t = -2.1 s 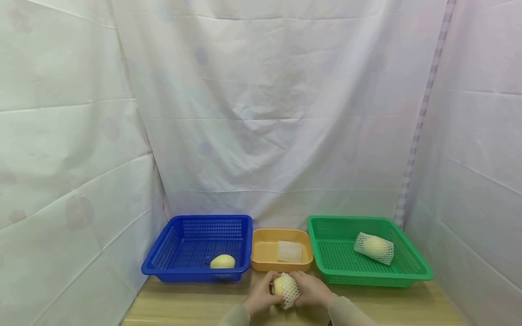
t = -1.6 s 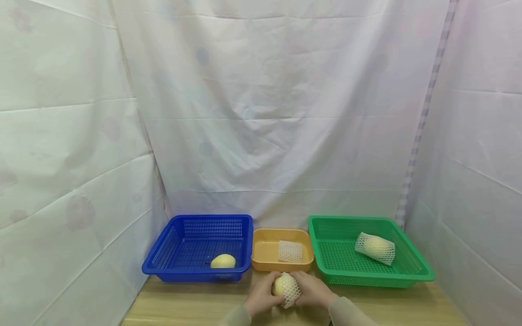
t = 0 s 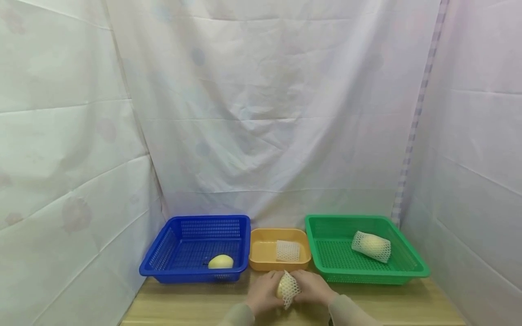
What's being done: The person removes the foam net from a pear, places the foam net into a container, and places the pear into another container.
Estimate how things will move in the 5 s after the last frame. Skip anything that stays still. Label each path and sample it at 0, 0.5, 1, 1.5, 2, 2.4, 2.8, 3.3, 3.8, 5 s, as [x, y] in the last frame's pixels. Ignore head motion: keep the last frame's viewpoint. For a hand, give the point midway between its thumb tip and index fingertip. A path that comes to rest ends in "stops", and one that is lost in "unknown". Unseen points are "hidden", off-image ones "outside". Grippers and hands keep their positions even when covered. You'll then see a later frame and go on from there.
pale yellow pear: [284, 288] [280, 288] [276, 288] [272, 287] [271, 288] stops
white foam net: [290, 288] [289, 287] [289, 285] [291, 285] [294, 284] [296, 284] [297, 283] [299, 284] [300, 282] [289, 245]
left hand: [285, 291] [282, 292] [278, 293] [274, 291] [271, 291] stops
right hand: [290, 293] [290, 294] [293, 292] [295, 291] [298, 291] [300, 291] [302, 291] [304, 290] [306, 288] [296, 249]

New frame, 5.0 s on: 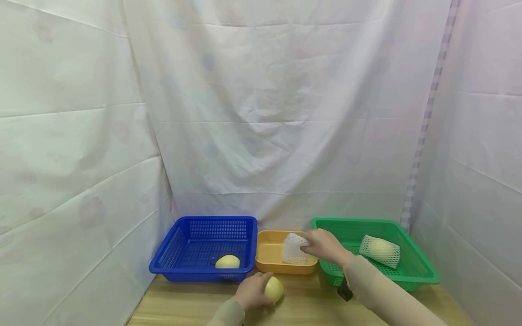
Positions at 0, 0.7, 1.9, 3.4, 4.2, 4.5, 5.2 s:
right hand: [302, 251] [296, 243] [291, 255] [294, 243] [289, 249] [285, 256] [285, 258]

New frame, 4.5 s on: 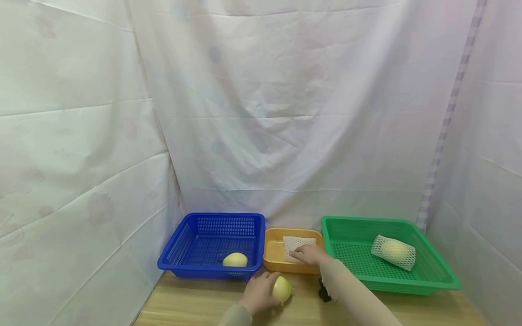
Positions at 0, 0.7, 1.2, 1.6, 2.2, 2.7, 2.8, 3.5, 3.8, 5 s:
right hand: [293, 255] [292, 258] [293, 252] [301, 243] [326, 256] [333, 270] [333, 272] [334, 278] stops

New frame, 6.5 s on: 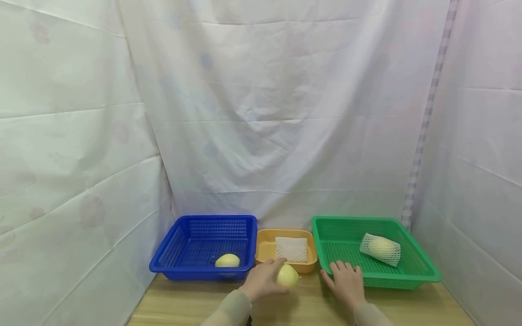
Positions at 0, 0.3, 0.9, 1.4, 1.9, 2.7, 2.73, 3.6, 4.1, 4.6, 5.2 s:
pale yellow pear: [286, 276] [287, 273] [281, 263] [274, 255] [262, 245] [245, 237] [244, 237] [215, 227] [207, 230] [201, 237] [202, 244]
left hand: [288, 278] [287, 275] [282, 264] [277, 256] [264, 246] [248, 239] [247, 239] [217, 226] [207, 230] [202, 237] [201, 245]

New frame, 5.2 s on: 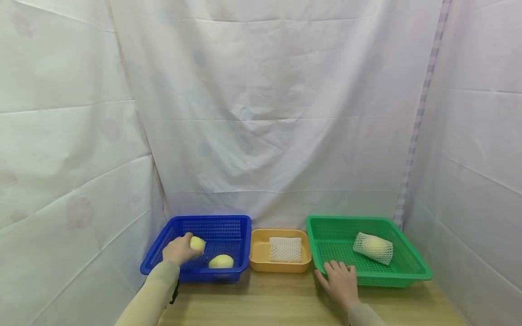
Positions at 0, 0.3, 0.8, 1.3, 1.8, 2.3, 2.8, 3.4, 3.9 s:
pale yellow pear: [196, 245] [196, 246] [194, 248] [196, 248] [195, 248] [197, 250] [198, 254] stops
left hand: [195, 247] [194, 248] [193, 249] [193, 249] [192, 249] [193, 252] [196, 257] stops

